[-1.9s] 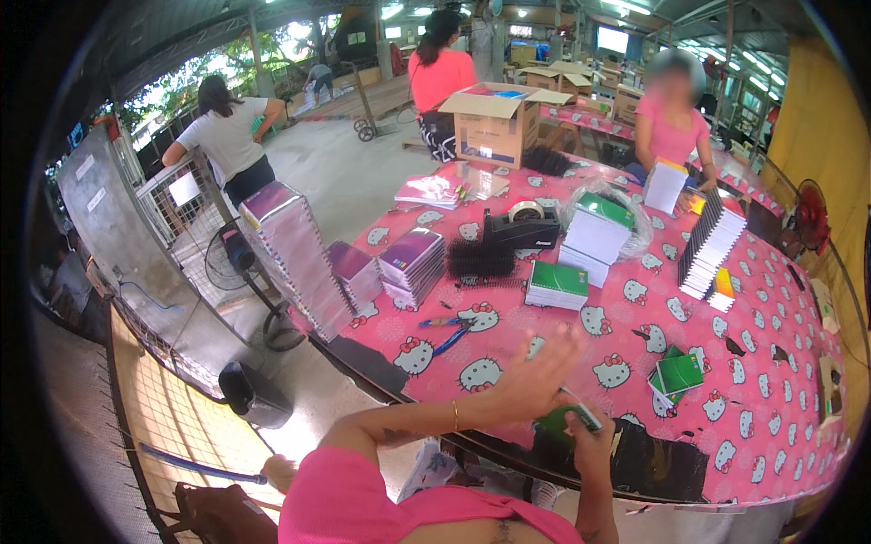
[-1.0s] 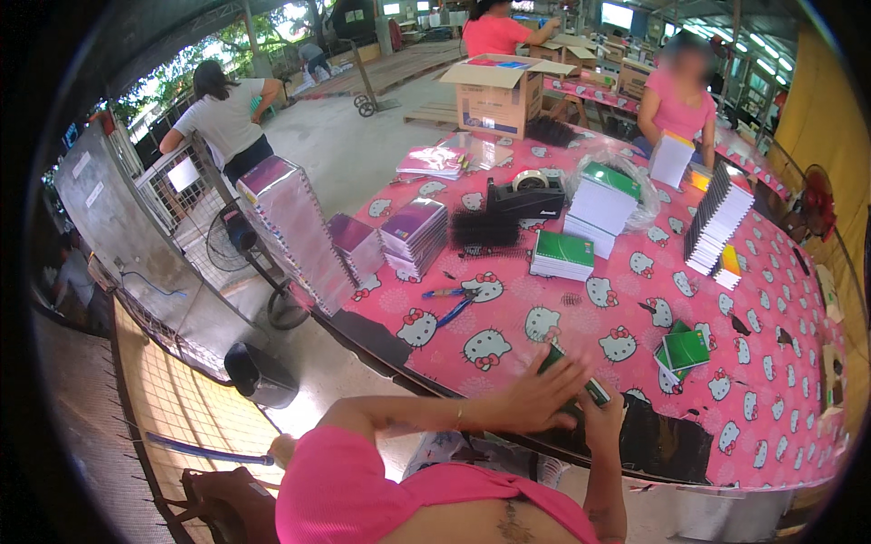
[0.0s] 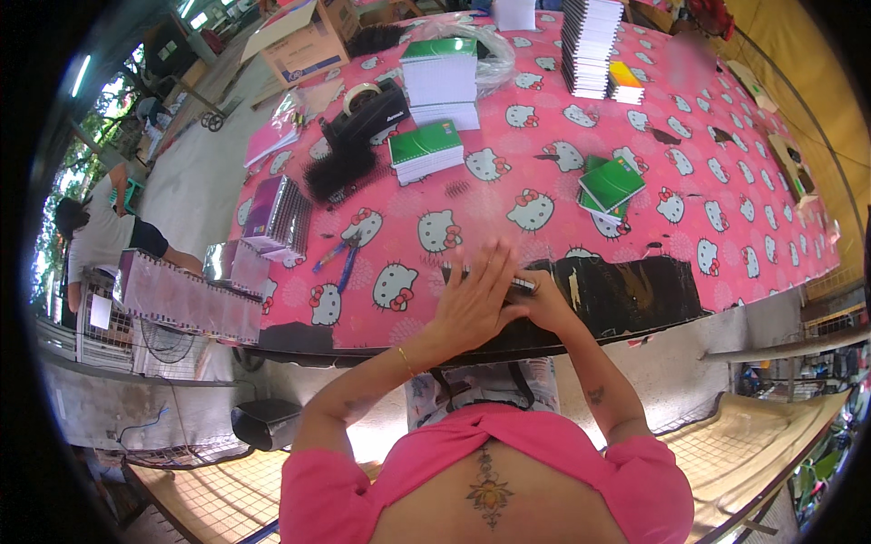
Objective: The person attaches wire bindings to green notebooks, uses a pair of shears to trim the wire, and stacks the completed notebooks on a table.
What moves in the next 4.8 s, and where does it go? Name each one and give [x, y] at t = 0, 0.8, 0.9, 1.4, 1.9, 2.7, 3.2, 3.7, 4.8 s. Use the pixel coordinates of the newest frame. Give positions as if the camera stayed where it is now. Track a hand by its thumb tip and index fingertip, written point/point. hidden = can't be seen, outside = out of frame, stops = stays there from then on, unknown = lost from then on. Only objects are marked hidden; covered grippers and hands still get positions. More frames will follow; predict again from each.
blue-handled wire shears: [343, 253] [343, 253] [343, 253] [343, 257] [468, 267] [467, 245] [412, 255] stops
green spiral notebook: [498, 283] [523, 292] [526, 286] [511, 246] [517, 252] [517, 252] [621, 170] [623, 183] [615, 191]
green spiral notebook: [425, 141] [425, 141] [425, 141] [425, 141] [425, 141] [425, 141] [425, 141] [427, 140] [513, 265]
left hand: [522, 312]/[504, 254] [516, 286]/[514, 270] [522, 292]/[521, 274] [353, 264]/[335, 240] [466, 244]/[473, 257] [471, 250]/[468, 253] [435, 221]/[429, 199] [436, 175]/[439, 154] [388, 190]/[386, 177]
right hand: [503, 296]/[494, 273] [538, 285]/[542, 279] [539, 280]/[547, 277] [532, 279]/[520, 255] [529, 292]/[521, 266] [529, 291]/[521, 265] [599, 197]/[605, 170] [584, 218]/[600, 176] [525, 274]/[521, 259]

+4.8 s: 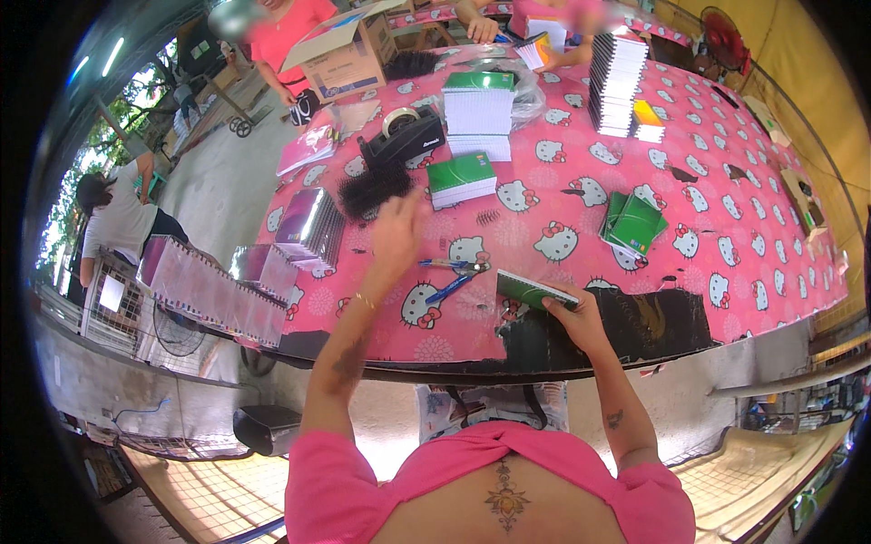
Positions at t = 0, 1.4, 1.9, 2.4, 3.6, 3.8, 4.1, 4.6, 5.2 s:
green spiral notebook: [535, 292] [531, 301] [523, 313] [528, 314] [540, 320] [545, 309] [530, 313] [531, 315] [520, 301]
left hand: [420, 213]/[418, 200] [502, 286]/[499, 276] [516, 303]/[498, 254] [516, 294]/[515, 282] [536, 340]/[524, 285] [538, 320]/[521, 266] [517, 310]/[516, 292] [531, 312]/[521, 274] [535, 333]/[521, 278]
right hand: [546, 302]/[542, 287] [549, 304]/[547, 292] [536, 306]/[535, 297] [548, 309]/[545, 296] [543, 312]/[542, 296] [545, 309]/[542, 294] [532, 315]/[529, 299] [530, 318]/[525, 305] [521, 312]/[517, 306]

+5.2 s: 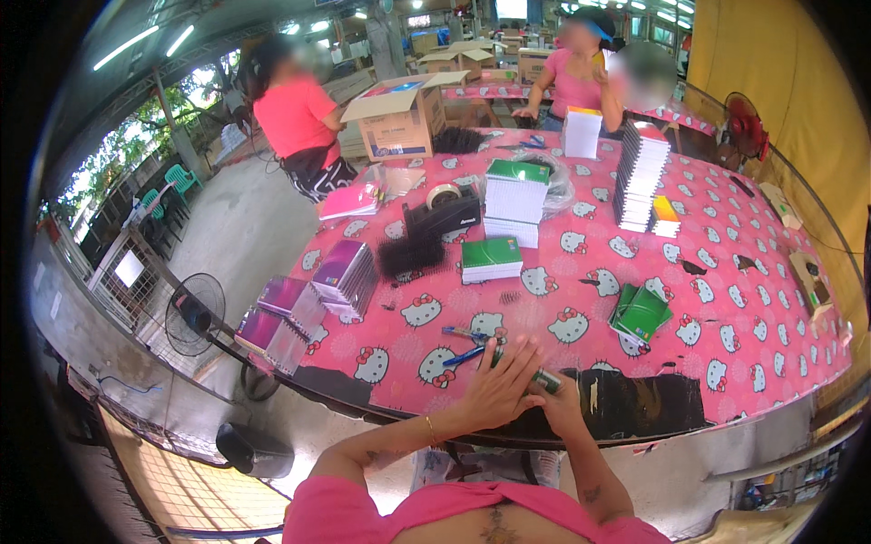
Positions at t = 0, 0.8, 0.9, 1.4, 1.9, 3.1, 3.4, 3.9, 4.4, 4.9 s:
blue-handled wire shears: [468, 345] [468, 345] [468, 345] [468, 345] [468, 345] [481, 347] [517, 359] [524, 365] [528, 370] [523, 361]
green spiral notebook: [531, 373] [523, 372] [520, 371] [543, 379] [544, 382] [573, 370] [572, 370] [572, 370] [573, 372] [566, 371]
left hand: [540, 403]/[534, 354] [548, 411]/[547, 360] [540, 429]/[543, 380] [534, 381]/[536, 370] [535, 380]/[538, 368] [469, 365]/[473, 338] [512, 350]/[518, 363] [523, 350]/[525, 367] [525, 354]/[530, 368] [518, 364]/[515, 357]
right hand: [530, 385]/[527, 379] [536, 389]/[532, 379] [534, 388]/[531, 376] [542, 385]/[542, 367] [545, 388]/[545, 374] [574, 404]/[571, 386] [569, 408]/[567, 389] [569, 408]/[567, 388] [571, 407]/[569, 388] [564, 407]/[566, 388]

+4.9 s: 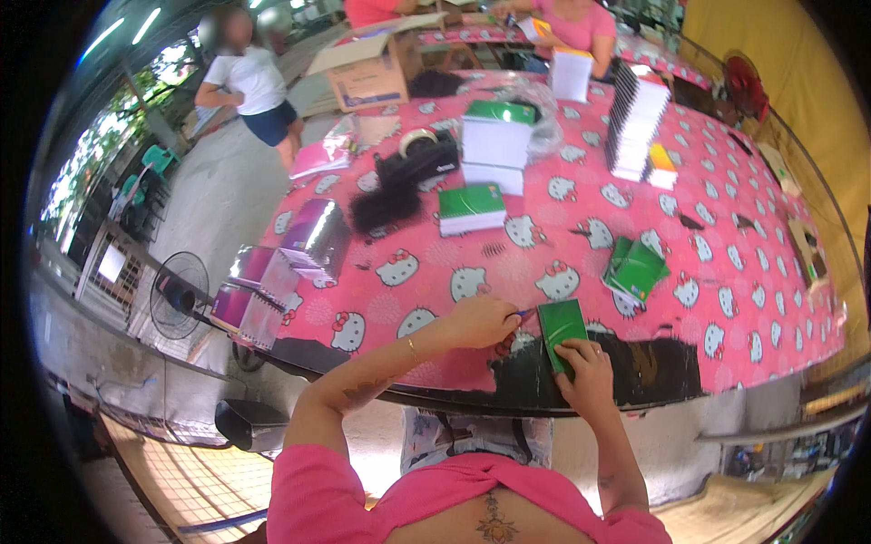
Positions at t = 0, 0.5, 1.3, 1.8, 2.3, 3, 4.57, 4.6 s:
blue-handled wire shears: [517, 321] [474, 310] [464, 314] stops
green spiral notebook: [563, 333] [570, 335] [566, 323] [666, 243] [639, 267] [618, 254] [636, 266] [636, 266]
green spiral notebook: [471, 201] [471, 201] [471, 201] [471, 201] [471, 201] [481, 194] [542, 323] [543, 324]
left hand: [512, 322]/[508, 313] [485, 324]/[477, 293] [502, 257]/[502, 247] [530, 277]/[536, 261] [548, 272]/[558, 261] [476, 208]/[476, 189] [417, 232]/[413, 223] [419, 228]/[415, 220]
right hand: [560, 372]/[563, 352] [548, 239]/[547, 231] [551, 353]/[559, 324] [684, 273]/[691, 245] [655, 276]/[671, 261] [630, 259]/[641, 239] [554, 330]/[554, 318] [554, 330]/[555, 318]

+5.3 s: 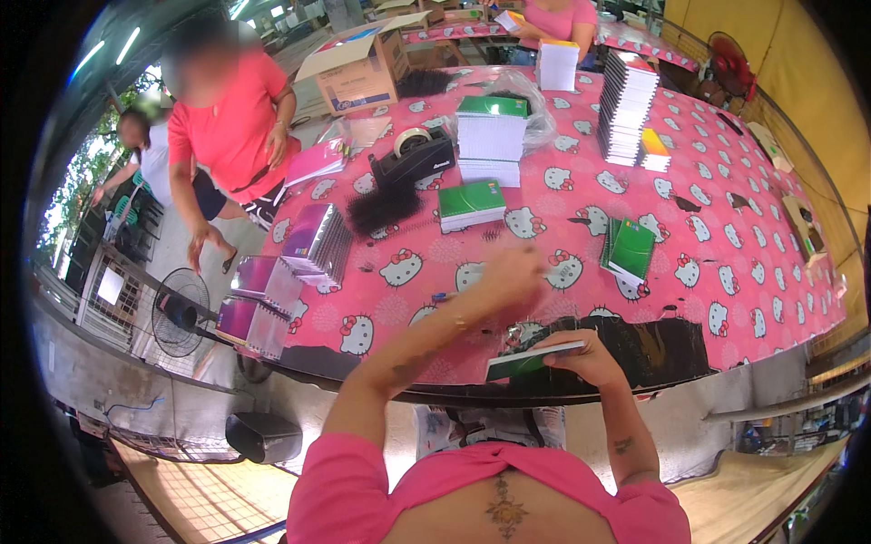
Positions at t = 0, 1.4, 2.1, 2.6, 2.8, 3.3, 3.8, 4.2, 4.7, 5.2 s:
green spiral notebook: [532, 360] [554, 312] [544, 322] [554, 329] [550, 314] [542, 316] [545, 334] [546, 340] [558, 337] [548, 348]
left hand: [538, 274]/[541, 260] [489, 235]/[483, 225] [385, 263]/[377, 257] [482, 217]/[470, 215] [480, 263]/[476, 256] [502, 303]/[505, 292] [516, 324]/[518, 309] [521, 333]/[519, 316] [543, 347]/[530, 297] [534, 329]/[537, 301]
right hand: [547, 358]/[539, 343] [563, 321]/[562, 307] [560, 331]/[559, 319] [570, 335]/[569, 323] [565, 323]/[565, 312] [557, 325]/[557, 311] [560, 338]/[560, 326] [557, 346]/[557, 330] [565, 339]/[566, 323] [555, 346]/[555, 330]

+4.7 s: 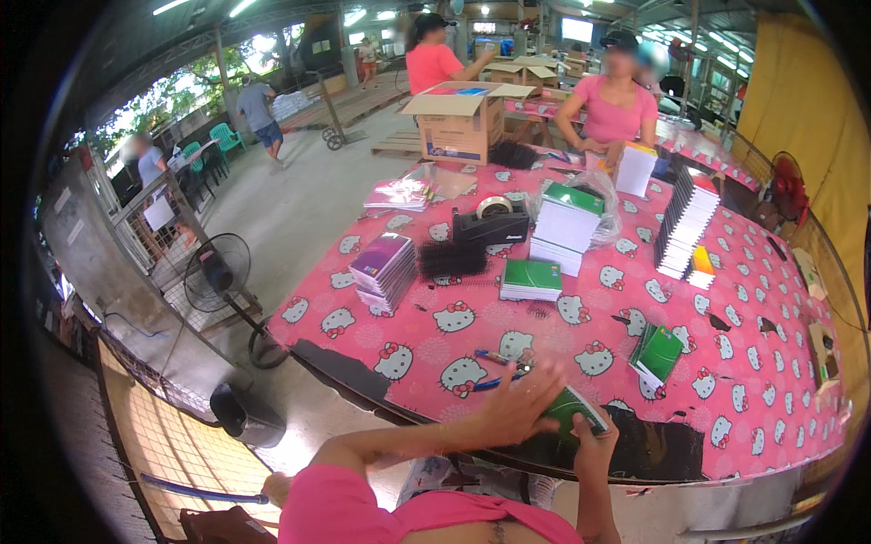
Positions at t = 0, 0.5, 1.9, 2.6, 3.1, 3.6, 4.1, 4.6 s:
green spiral notebook: [572, 412] [560, 419] [559, 423] [559, 406] [554, 410] [550, 402] [566, 418] [571, 422]
left hand: [554, 420]/[555, 372] [552, 401]/[561, 377] [545, 426]/[549, 409] [554, 449]/[563, 402] [560, 446]/[570, 407] [566, 441]/[572, 390] [563, 424]/[577, 397] [566, 421]/[571, 409]
right hand: [575, 417]/[580, 403] [565, 421]/[568, 408] [555, 428]/[556, 413] [563, 415]/[566, 401] [555, 422]/[554, 410] [555, 417]/[558, 397] [550, 421]/[554, 400] [584, 423]/[583, 413]

